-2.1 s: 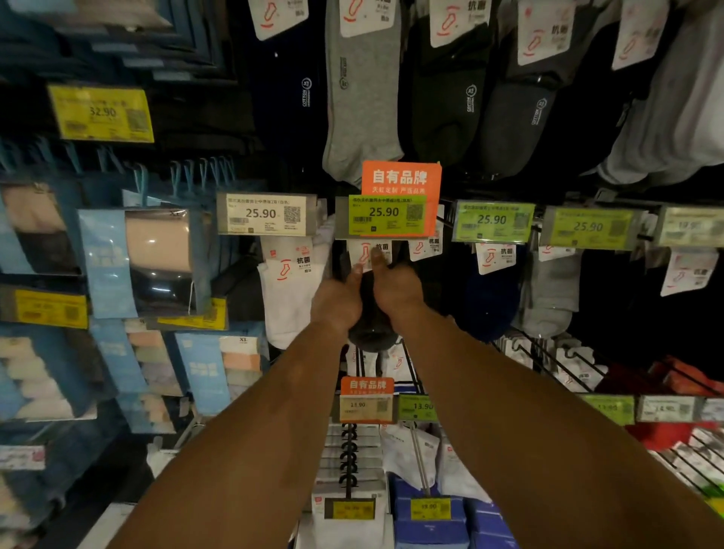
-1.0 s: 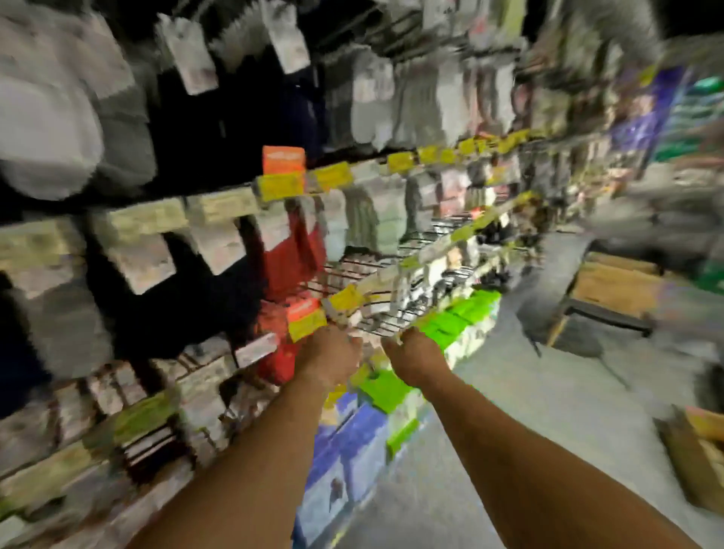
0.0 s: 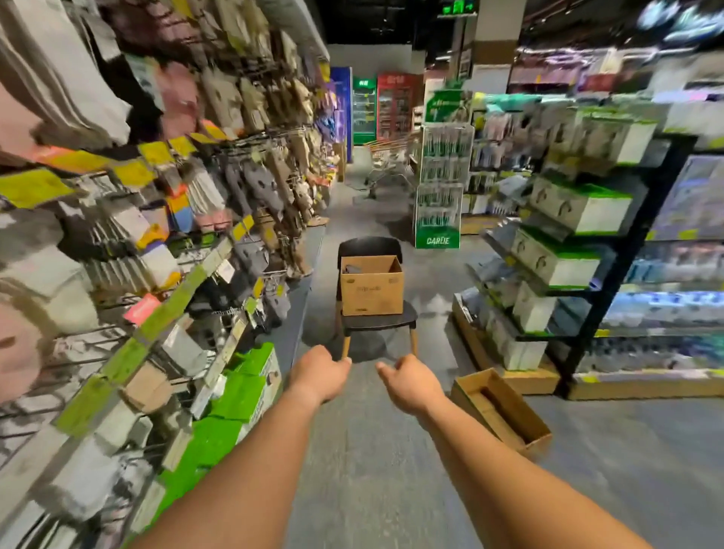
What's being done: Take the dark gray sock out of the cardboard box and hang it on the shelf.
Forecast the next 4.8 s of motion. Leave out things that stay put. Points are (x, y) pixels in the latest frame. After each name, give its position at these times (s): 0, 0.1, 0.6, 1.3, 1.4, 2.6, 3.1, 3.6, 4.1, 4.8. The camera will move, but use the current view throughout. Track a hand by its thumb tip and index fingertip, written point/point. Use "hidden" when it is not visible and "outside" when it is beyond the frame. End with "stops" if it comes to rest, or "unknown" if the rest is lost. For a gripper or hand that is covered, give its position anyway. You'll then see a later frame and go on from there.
dark gray socks with white tag: hidden (352, 269) (352, 269) (352, 269) (352, 269) (351, 274) (346, 224) (348, 191) (307, 191) (267, 300)
left hand: (349, 360)/(331, 379) (352, 329)/(338, 344) (346, 254)/(338, 265) (339, 238)/(334, 246) (340, 244)/(334, 251) (341, 255)/(338, 260) (346, 220)/(348, 226) (348, 192)/(346, 194) (305, 183)/(296, 186) (275, 271)/(239, 301)
right hand: (377, 365)/(396, 376) (374, 333)/(391, 345) (363, 255)/(371, 262) (353, 241)/(356, 249) (354, 249)/(356, 256) (351, 266)/(354, 270) (347, 224)/(351, 226) (352, 194)/(346, 194) (302, 186)/(298, 183) (263, 282)/(230, 279)

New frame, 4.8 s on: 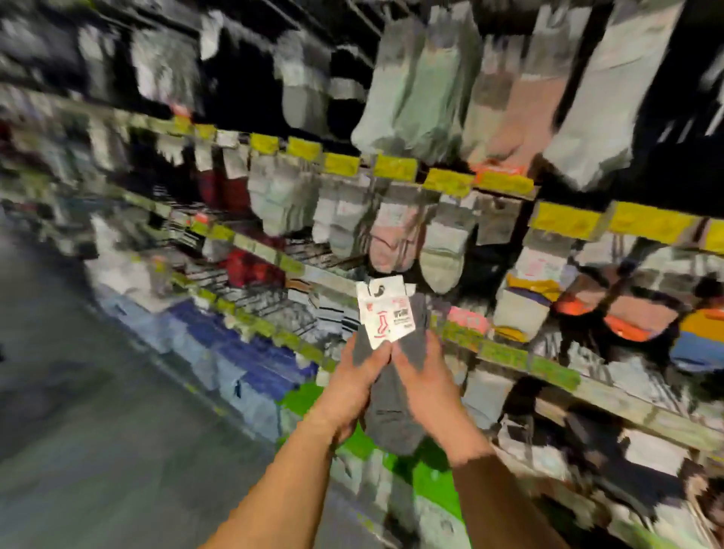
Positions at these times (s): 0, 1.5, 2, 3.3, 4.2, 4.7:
dark gray socks with white tag: (391, 364) (46, 192) (51, 161) (70, 142) (81, 143) (76, 138)
left hand: (395, 346)/(381, 330) (40, 180)/(49, 178) (49, 152)/(56, 152) (64, 149)/(75, 148) (73, 153)/(82, 151) (70, 149)/(83, 150)
right hand: (394, 343)/(414, 322) (49, 182)/(70, 178) (55, 155)/(69, 153) (77, 132)/(78, 129) (88, 134)/(89, 131) (82, 125)/(85, 123)

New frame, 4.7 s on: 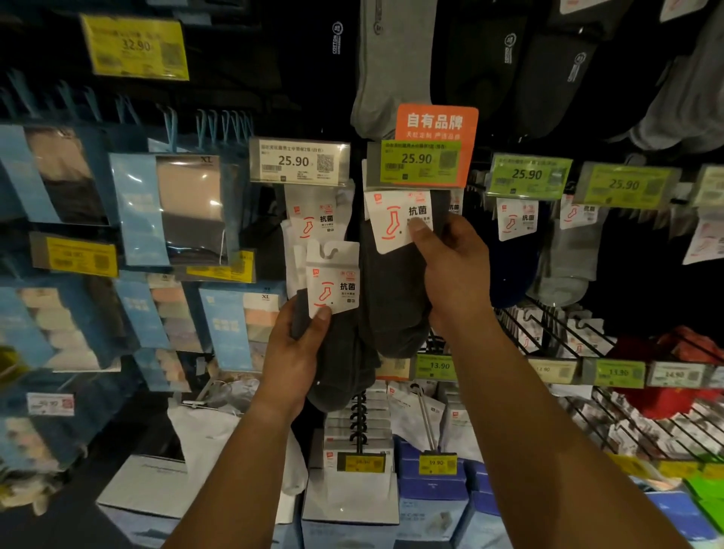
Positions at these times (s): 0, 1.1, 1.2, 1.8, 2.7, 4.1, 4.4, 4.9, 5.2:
dark gray socks with white tag: (398, 272) (391, 251) (389, 250) (392, 215) hidden hidden hidden hidden hidden
dark gray socks with white tag: (334, 328) (330, 327) (331, 326) (358, 318) (397, 287) (403, 294) (400, 293) (397, 286) (393, 269)
dark gray socks with white tag: hidden hidden hidden (322, 285) (325, 316) (319, 322) (319, 337) stops
left hand: (329, 309)/(321, 290) (324, 307)/(315, 288) (325, 306)/(316, 287) (320, 287)/(343, 280) (306, 296)/(302, 276) (297, 310)/(292, 286) (299, 323)/(294, 298) stops
right hand: (415, 223)/(417, 213) (399, 211)/(409, 213) (402, 213)/(417, 222) (376, 287)/(391, 302) (412, 251)/(428, 222) (418, 252)/(428, 227) (411, 250)/(424, 230) (410, 247)/(425, 223) (403, 222)/(412, 203)

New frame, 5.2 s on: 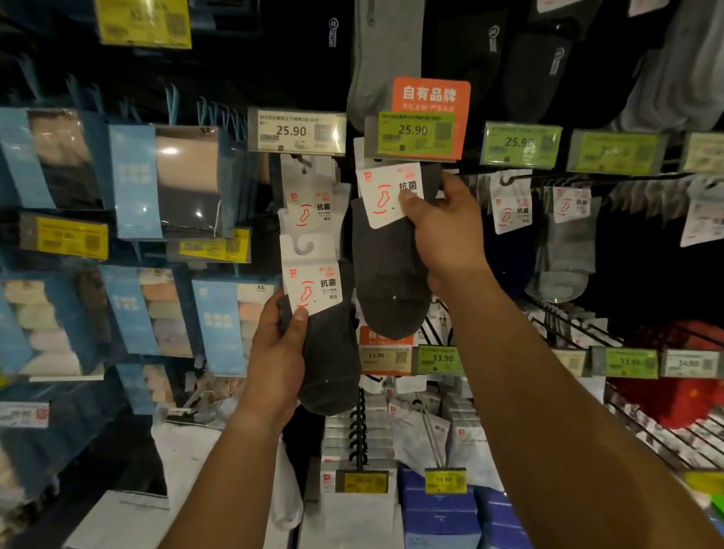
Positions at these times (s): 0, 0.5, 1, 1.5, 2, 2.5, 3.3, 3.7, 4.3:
dark gray socks with white tag: (391, 243) (397, 249) (400, 254) (400, 261) (405, 258) (398, 241) hidden hidden hidden
dark gray socks with white tag: (320, 325) (317, 323) (324, 324) (326, 327) (337, 322) (335, 318) (400, 255) (398, 248) (391, 249)
left hand: (300, 308)/(294, 283) (294, 306)/(290, 282) (303, 306)/(298, 282) (306, 307)/(303, 285) (318, 305)/(320, 283) (315, 299)/(315, 276) (374, 235)/(384, 218) (376, 212)/(386, 206) (377, 214)/(373, 225)
right hand: (400, 193)/(409, 176) (411, 203)/(421, 184) (407, 219)/(419, 198) (410, 223)/(421, 202) (420, 219)/(431, 195) (405, 199)/(413, 187) (416, 220)/(417, 207) (413, 191)/(404, 199) (401, 196)/(402, 223)

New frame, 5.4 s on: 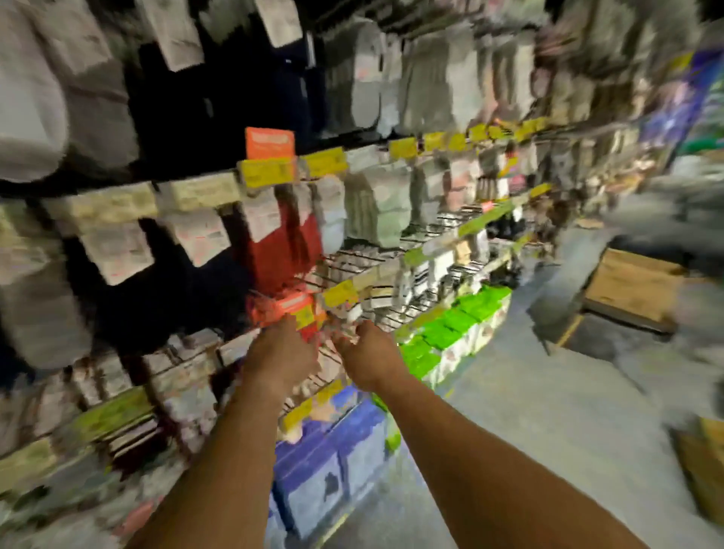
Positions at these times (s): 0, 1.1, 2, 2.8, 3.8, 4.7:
dark gray socks with white tag: hidden hidden (647, 218) (619, 255) (628, 242) (601, 180)
left hand: (321, 334)/(303, 328) (665, 260)/(648, 258) (644, 220)/(635, 222) (615, 237)/(605, 239) (621, 229)/(611, 236) (610, 171)/(595, 174)
right hand: (341, 333)/(357, 334) (674, 262)/(686, 275) (653, 229)/(657, 237) (616, 256)/(615, 264) (626, 241)/(623, 251) (602, 172)/(598, 172)

